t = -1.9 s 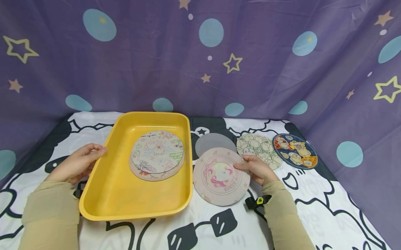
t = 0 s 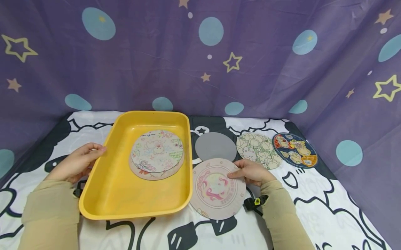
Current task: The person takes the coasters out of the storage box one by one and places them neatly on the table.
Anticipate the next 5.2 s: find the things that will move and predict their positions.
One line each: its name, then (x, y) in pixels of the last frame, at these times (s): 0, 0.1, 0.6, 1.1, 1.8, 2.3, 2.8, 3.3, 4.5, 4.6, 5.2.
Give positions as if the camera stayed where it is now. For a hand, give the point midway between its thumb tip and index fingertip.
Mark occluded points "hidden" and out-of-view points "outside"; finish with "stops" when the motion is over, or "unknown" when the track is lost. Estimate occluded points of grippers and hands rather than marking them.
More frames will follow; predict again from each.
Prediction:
right hand: (222, 176) (222, 176) (223, 180) (226, 176) (233, 166) (229, 157) (223, 152) (217, 152) (197, 151) (196, 149) (187, 139)

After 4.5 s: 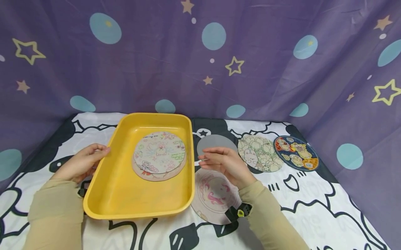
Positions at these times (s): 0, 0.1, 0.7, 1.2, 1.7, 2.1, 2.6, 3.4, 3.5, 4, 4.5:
right hand: (199, 152) (198, 151) (189, 141) (181, 132) (171, 125) (165, 124) (164, 122) (166, 125) (166, 125) (166, 128) (166, 132)

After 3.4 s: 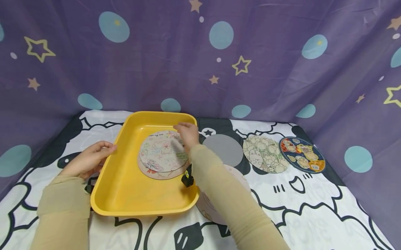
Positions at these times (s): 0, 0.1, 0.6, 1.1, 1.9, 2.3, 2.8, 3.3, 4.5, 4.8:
right hand: (172, 124) (172, 124) (171, 127) (171, 131) (174, 133) (174, 132) (173, 135) (171, 138) stops

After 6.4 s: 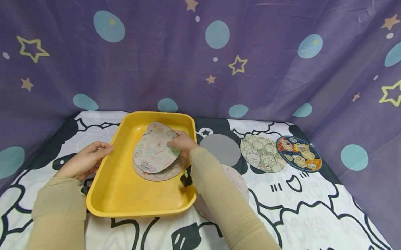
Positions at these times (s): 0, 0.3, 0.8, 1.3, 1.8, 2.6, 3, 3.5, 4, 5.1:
round white coaster with colorful doodles: (157, 148) (156, 145) (155, 137) (155, 130) (153, 123) (175, 118) (191, 119) (205, 127) (217, 134) (237, 144)
right hand: (161, 136) (160, 135) (161, 131) (164, 126) (164, 120) (188, 119) (201, 122) (215, 129) (226, 137) (247, 148)

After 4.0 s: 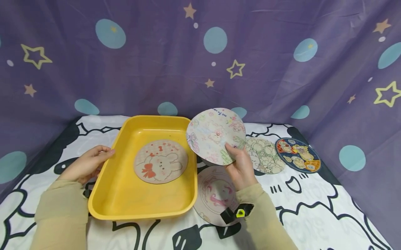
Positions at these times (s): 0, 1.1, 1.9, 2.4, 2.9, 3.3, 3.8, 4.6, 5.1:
round white coaster with colorful doodles: (216, 136) (236, 146) (249, 155) (258, 166) (266, 173) (271, 173) (273, 175) (272, 180) (272, 183)
right hand: (225, 138) (246, 150) (258, 157) (267, 167) (276, 173) (281, 174) (282, 176) (280, 178) (279, 179)

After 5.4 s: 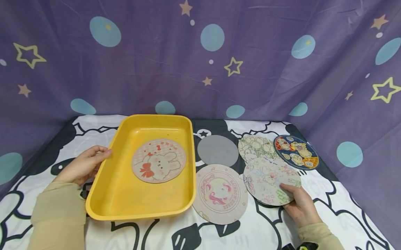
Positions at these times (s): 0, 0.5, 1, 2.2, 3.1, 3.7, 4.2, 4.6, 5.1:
right hand: (277, 178) (279, 181) (279, 183) (287, 184) (296, 182) (289, 176) (283, 171) (278, 168) (273, 164)

